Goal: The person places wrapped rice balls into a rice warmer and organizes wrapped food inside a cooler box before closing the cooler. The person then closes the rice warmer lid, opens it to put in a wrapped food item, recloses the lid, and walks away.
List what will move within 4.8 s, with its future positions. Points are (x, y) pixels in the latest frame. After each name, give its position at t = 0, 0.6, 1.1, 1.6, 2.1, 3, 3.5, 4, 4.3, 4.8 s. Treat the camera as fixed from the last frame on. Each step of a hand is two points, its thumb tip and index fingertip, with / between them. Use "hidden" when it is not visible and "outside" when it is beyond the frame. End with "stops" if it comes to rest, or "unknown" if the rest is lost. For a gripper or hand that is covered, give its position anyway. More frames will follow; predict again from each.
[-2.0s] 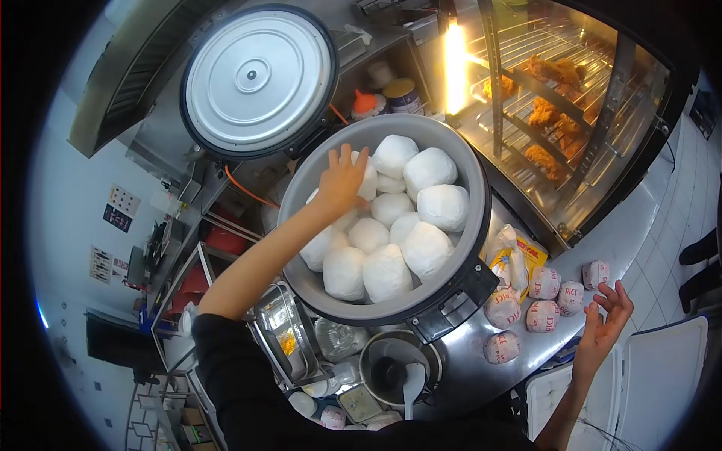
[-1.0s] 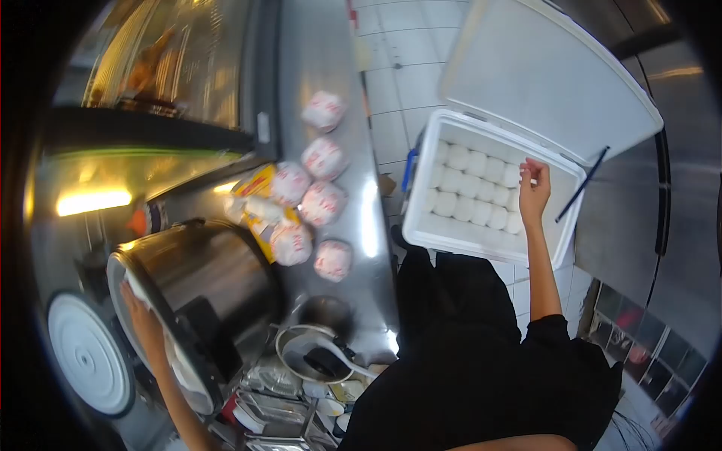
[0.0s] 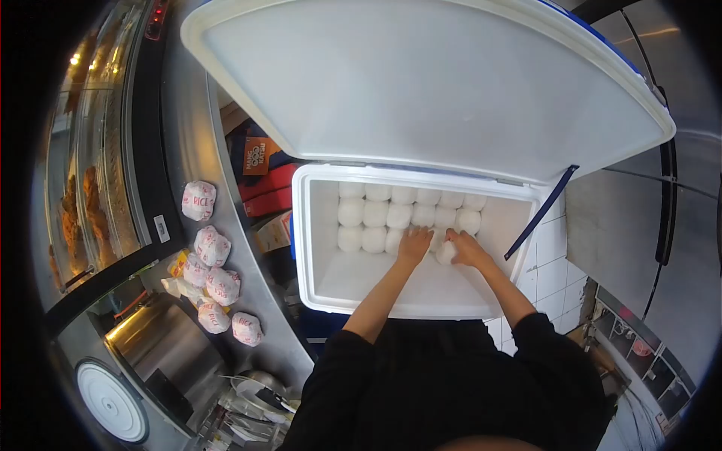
white wrapped rice ball: (419, 241) (409, 264) outside (152, 380) stops
white wrapped rice ball: (447, 251) (457, 244) (391, 290) (250, 369) (113, 415) (149, 370) (122, 380) (111, 381) stops
left hand: (424, 242)/(431, 230) (418, 279)/(401, 249) outside (144, 384)/(146, 373) (149, 387)/(152, 376) (157, 404)/(152, 396) (144, 374)/(149, 370) (139, 376)/(135, 378) (150, 375)/(146, 373) (144, 377)/(152, 370)
right hand: (454, 264)/(450, 240) (451, 256)/(444, 251) (472, 248)/(449, 231) (412, 270)/(411, 250) unknown

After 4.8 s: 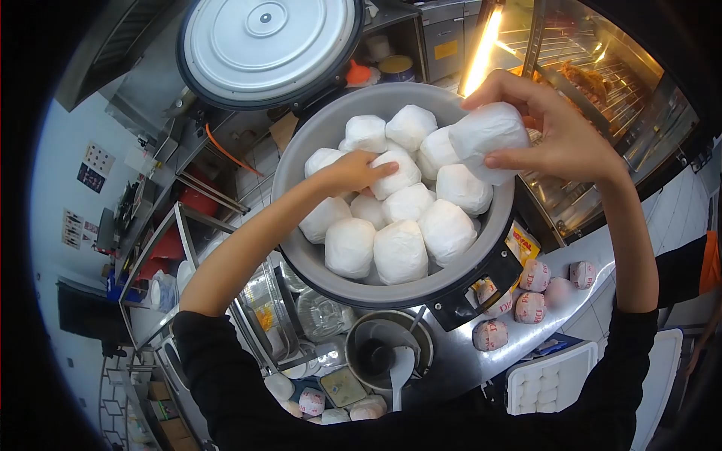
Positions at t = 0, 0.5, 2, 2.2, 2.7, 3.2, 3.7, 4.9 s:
white wrapped rice ball: (489, 141) (415, 160) (399, 174) (399, 174) (399, 174) hidden hidden hidden
white wrapped rice ball: (395, 175) (384, 176) (368, 196) (375, 198) (388, 255) hidden hidden hidden
rice ball in red-printed wrapper: (490, 335) (490, 335) (490, 335) (490, 335) (490, 335) (481, 349) (522, 355) (484, 196)
rice ball in red-printed wrapper: (311, 401) (311, 401) (311, 401) (311, 401) (311, 401) (311, 401) (311, 401) (451, 233)
left hand: (399, 168)/(383, 171) (376, 149)/(376, 164) (364, 193)/(343, 177) (385, 205)/(374, 177) (287, 265)/(306, 216) outside (314, 407)/(299, 403) (457, 206)/(413, 200)
right hand: (491, 166)/(474, 114) (405, 166)/(403, 131) (665, 329)/(675, 297) (656, 353)/(662, 329) (527, 361)/(535, 345) (474, 367)/(479, 348) (531, 356)/(515, 336) (552, 282)/(559, 238)

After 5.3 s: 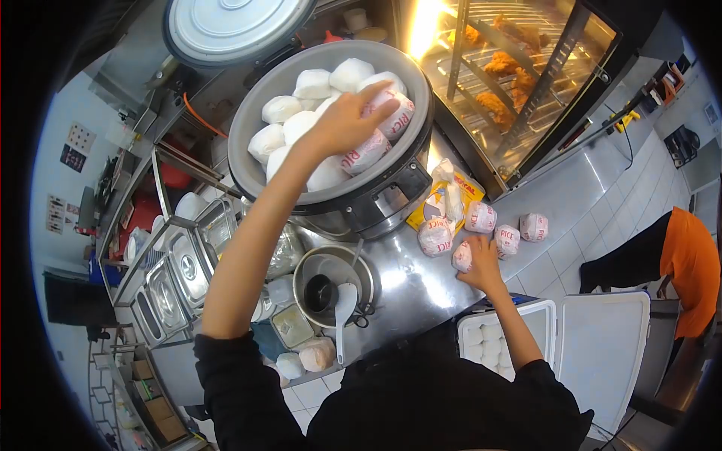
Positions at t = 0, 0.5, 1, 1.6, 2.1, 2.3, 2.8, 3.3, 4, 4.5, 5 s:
rice ball in red-printed wrapper: (466, 256) (433, 55) (386, 70) (387, 82) stops
rice ball in red-printed wrapper: (507, 240) (507, 240) (507, 240) (502, 241) (431, 59) (356, 34) (361, 63) stops
rice ball in red-printed wrapper: (534, 228) (534, 228) (534, 228) (534, 228) (534, 228) (534, 228) (535, 227) (470, 164) (316, 64) stops
rice ball in red-printed wrapper: (435, 237) (435, 237) (435, 237) (435, 237) (435, 237) (435, 237) (435, 237) (435, 237) (438, 234) (463, 210) (321, 72)
left hand: (393, 110)/(385, 89) (384, 105)/(378, 95) (381, 51)/(389, 60) (387, 75)/(365, 69) (461, 42)/(441, 49) (356, 6)/(363, 26) (379, 55)/(350, 61) (438, 68)/(416, 91) (319, 53)/(316, 63) (395, 51)/(385, 46) (324, 54)/(321, 57)
right hand: (465, 273)/(467, 239) (425, 90)/(421, 38) (388, 89)/(383, 42) (492, 246)/(510, 226) (413, 97)/(477, 6) (501, 149)/(550, 136) (524, 231)/(552, 220) (448, 191)/(491, 125) (439, 242)/(462, 203) (442, 222)/(477, 179) (479, 173)/(495, 138)

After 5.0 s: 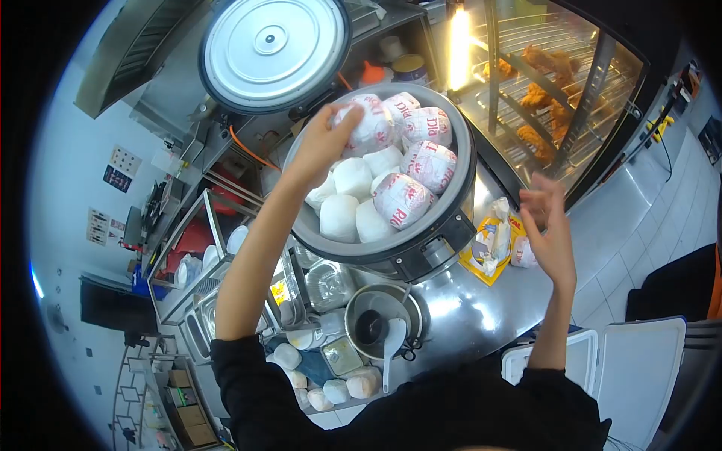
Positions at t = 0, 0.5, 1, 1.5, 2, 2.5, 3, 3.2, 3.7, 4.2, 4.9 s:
rice ball in red-printed wrapper: (364, 124) (377, 176) (370, 174) stops
rice ball in red-printed wrapper: (523, 253) (521, 248) (346, 123) (372, 140) (359, 150) hidden hidden hidden (377, 143) stops
orange-tinted wrapped food ball: (363, 383) (363, 383) (363, 383) (363, 383) (363, 383) (363, 383) (357, 382) (360, 377) (312, 291) (367, 197) (366, 213)
orange-tinted wrapped food ball: hidden hidden hidden hidden hidden hidden hidden hidden (298, 415) (299, 413) (320, 399)
left hand: (365, 111)/(363, 110) (380, 172)/(385, 163) (361, 182)/(361, 160) (366, 142)/(356, 152) (343, 166)/(346, 156) (235, 421)/(244, 415) (282, 396)/(295, 397) (282, 396)/(292, 395) (302, 405)/(290, 407) (355, 390)/(343, 386) (361, 380)/(344, 381)
right hand: (521, 219)/(535, 182) (516, 263)/(524, 234) (353, 146)/(323, 106) (379, 147)/(345, 126) (372, 153)/(338, 129) (297, 247)/(279, 211) (363, 402)/(342, 388) (363, 390)/(344, 381) (306, 325)/(282, 289) (324, 211)/(334, 180) (334, 212)/(313, 191)

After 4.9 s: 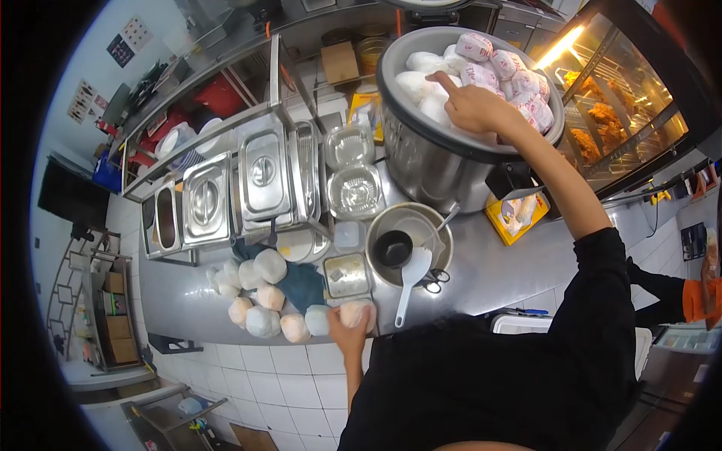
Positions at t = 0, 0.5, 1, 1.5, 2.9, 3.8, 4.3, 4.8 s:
orange-tinted wrapped food ball: (357, 316) (443, 78) (441, 94) (442, 100) (429, 94) stops
orange-tinted wrapped food ball: (294, 328) hidden hidden hidden (277, 331) (464, 112) (454, 113) (454, 113)
left hand: (365, 310)/(342, 308) (445, 44)/(452, 57) (462, 84)/(459, 97) (461, 87)/(457, 92) (286, 319)/(278, 324) (451, 96)/(445, 105) (236, 314)/(247, 331) (237, 299)/(242, 312)
right hand: (451, 105)/(432, 78) (472, 101)/(468, 67) (485, 107)/(479, 65) (472, 89)/(472, 44) (476, 160)/(468, 125) (463, 98)/(461, 81) (453, 105)/(446, 89) (454, 103)/(447, 88)

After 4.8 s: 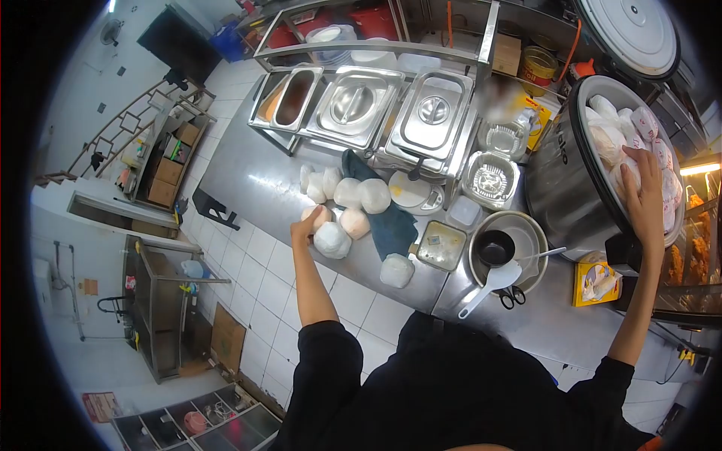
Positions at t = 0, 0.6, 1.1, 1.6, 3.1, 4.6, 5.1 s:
orange-tinted wrapped food ball: (628, 177) (641, 177) (665, 178) (663, 178) (630, 181) (636, 180) (644, 174)
orange-tinted wrapped food ball: (316, 219) (366, 160) (641, 127) (641, 154) hidden (636, 154) (636, 154)
orange-tinted wrapped food ball: (354, 223) (354, 223) (354, 223) (354, 223) (354, 223) (348, 206) (623, 105)
left hand: (318, 207)/(312, 220) (344, 135)/(354, 121) (658, 121)/(638, 104) (664, 159)/(636, 144) (561, 69)/(542, 80) (359, 212)/(346, 201) (624, 93)/(611, 88)
right hand: (630, 168)/(629, 152) (646, 178)/(657, 150) (649, 181)/(688, 161) (645, 199)/(670, 151) (634, 161)/(641, 129) (638, 168)/(654, 134) (640, 173)/(655, 137)

